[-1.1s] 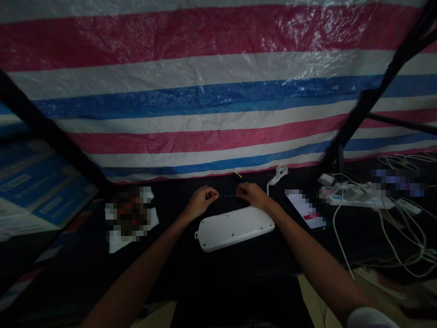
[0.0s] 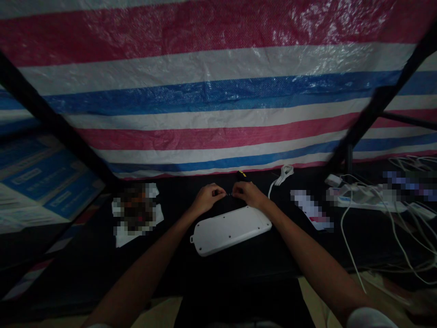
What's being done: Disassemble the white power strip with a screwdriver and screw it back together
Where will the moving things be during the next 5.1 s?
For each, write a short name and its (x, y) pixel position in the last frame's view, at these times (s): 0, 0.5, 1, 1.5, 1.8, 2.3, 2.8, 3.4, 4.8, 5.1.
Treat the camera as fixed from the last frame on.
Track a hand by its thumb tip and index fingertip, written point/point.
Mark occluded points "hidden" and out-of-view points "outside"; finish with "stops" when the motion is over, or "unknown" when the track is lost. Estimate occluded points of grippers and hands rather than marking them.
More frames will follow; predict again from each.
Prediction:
white power strip back half with brass contacts: (231, 231) (231, 231) (231, 231) (231, 231) (235, 230) (234, 223) (235, 223) (235, 222) (233, 222) (231, 219)
left hand: (225, 195)/(226, 195) (227, 195)/(227, 194) (221, 197)/(220, 194) (214, 226)/(218, 210) (211, 249)/(218, 214) (212, 217)/(213, 209) (212, 211)/(213, 212) (212, 210)/(213, 212) (220, 237)/(223, 210) (219, 234)/(221, 208)
right hand: (234, 195)/(234, 195) (234, 196)/(234, 193) (237, 195)/(236, 193) (237, 195)/(236, 194) (239, 191)/(237, 192) (238, 194)/(235, 194) (236, 194)/(233, 194) (236, 192)/(234, 190) (247, 235)/(246, 204) (247, 231)/(247, 201)

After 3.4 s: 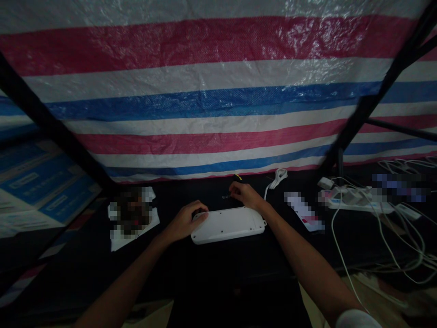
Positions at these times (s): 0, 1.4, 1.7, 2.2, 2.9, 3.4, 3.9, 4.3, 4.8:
white power strip back half with brass contacts: (227, 224) (227, 223) (226, 220) (223, 212) (223, 211) (226, 210) (220, 208) stops
small blue switch button: hidden hidden hidden hidden (251, 212) (251, 210) (249, 204) (247, 202) (250, 207)
left hand: (207, 213)/(208, 215) (215, 240)/(218, 213) (214, 237)/(216, 211) (205, 217)/(206, 211) (205, 216)/(194, 196) (213, 224)/(202, 194) (212, 222)/(199, 194) (211, 219)/(197, 194) (211, 223)/(198, 196)
right hand: (232, 196)/(230, 193) (241, 238)/(240, 207) (242, 234)/(242, 204) (245, 224)/(252, 198) (245, 219)/(257, 188) (242, 224)/(257, 187) (254, 210)/(258, 199) (245, 205)/(248, 202) (247, 209)/(252, 209)

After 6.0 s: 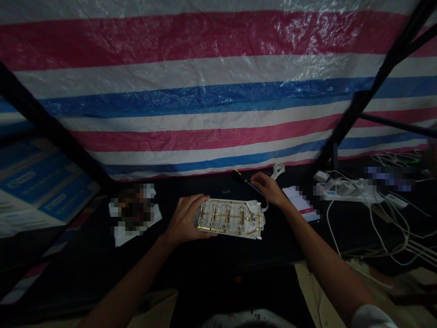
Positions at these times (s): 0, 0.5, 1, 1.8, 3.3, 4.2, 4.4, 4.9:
white power strip back half with brass contacts: (228, 218) (225, 209) (219, 203) (215, 196) stops
small blue switch button: hidden hidden (252, 182) (253, 180) (253, 187) (250, 189) stops
left hand: (214, 233)/(208, 197) (213, 224)/(205, 193) (210, 217)/(200, 190) (209, 210)/(195, 186) (210, 214)/(205, 189) stops
right hand: (251, 182)/(252, 181) (252, 186)/(249, 184) (255, 182)/(250, 179) (253, 183)/(250, 178) (253, 192)/(249, 182) (250, 193)/(246, 185) (247, 197)/(247, 190) (250, 193)/(245, 188)

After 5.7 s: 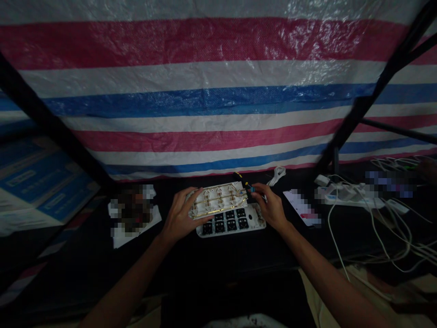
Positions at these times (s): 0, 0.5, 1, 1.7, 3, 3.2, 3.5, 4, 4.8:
white power strip back half with brass contacts: (216, 200) (216, 197) (217, 198) (218, 198) (225, 203) (227, 204) (229, 205) (230, 212) (234, 213)
small blue switch button: (252, 190) (252, 216) (251, 216) (251, 217) (251, 217) (251, 217) hidden hidden hidden
left hand: (210, 214)/(203, 189) (209, 211)/(201, 188) (210, 213)/(202, 189) (210, 214)/(203, 189) (211, 219)/(204, 191) (211, 219)/(204, 192) (211, 217)/(206, 195) (208, 216)/(209, 207) (214, 227)/(216, 200)
right hand: (255, 194)/(254, 188) (252, 215)/(250, 210) (252, 218)/(249, 213) (252, 216)/(249, 212) (265, 200)/(261, 193) (262, 202)/(263, 197) (271, 190)/(263, 200) (256, 200)/(247, 208) (256, 230)/(245, 199)

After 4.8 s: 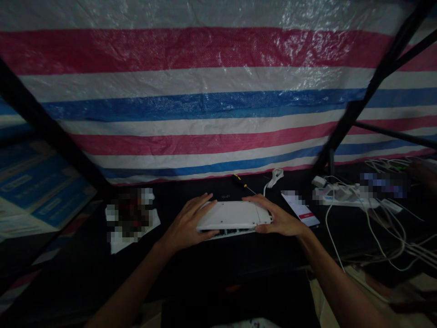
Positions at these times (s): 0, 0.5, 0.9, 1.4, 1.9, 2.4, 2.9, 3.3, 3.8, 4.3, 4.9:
left hand: (214, 230)/(215, 203) (221, 235)/(220, 206) (221, 235)/(221, 207) (220, 235)/(222, 208) (221, 237)/(222, 212) stops
right hand: (255, 231)/(244, 201) (248, 235)/(239, 204) (244, 233)/(239, 205) (244, 235)/(239, 205) (243, 235)/(239, 205) (243, 235)/(239, 205) (241, 235)/(238, 206) stops

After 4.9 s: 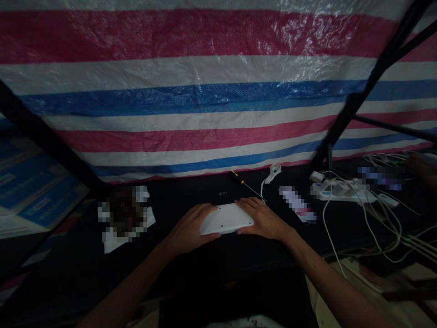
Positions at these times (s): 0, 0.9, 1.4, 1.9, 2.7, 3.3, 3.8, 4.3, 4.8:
right hand: (238, 235)/(234, 202) (229, 194)/(228, 188) (234, 190)/(234, 190) (252, 194)/(250, 195) (254, 195)/(250, 196) (253, 196)/(253, 195) (251, 201)/(252, 203) (248, 200)/(246, 205) (245, 193)/(249, 201)

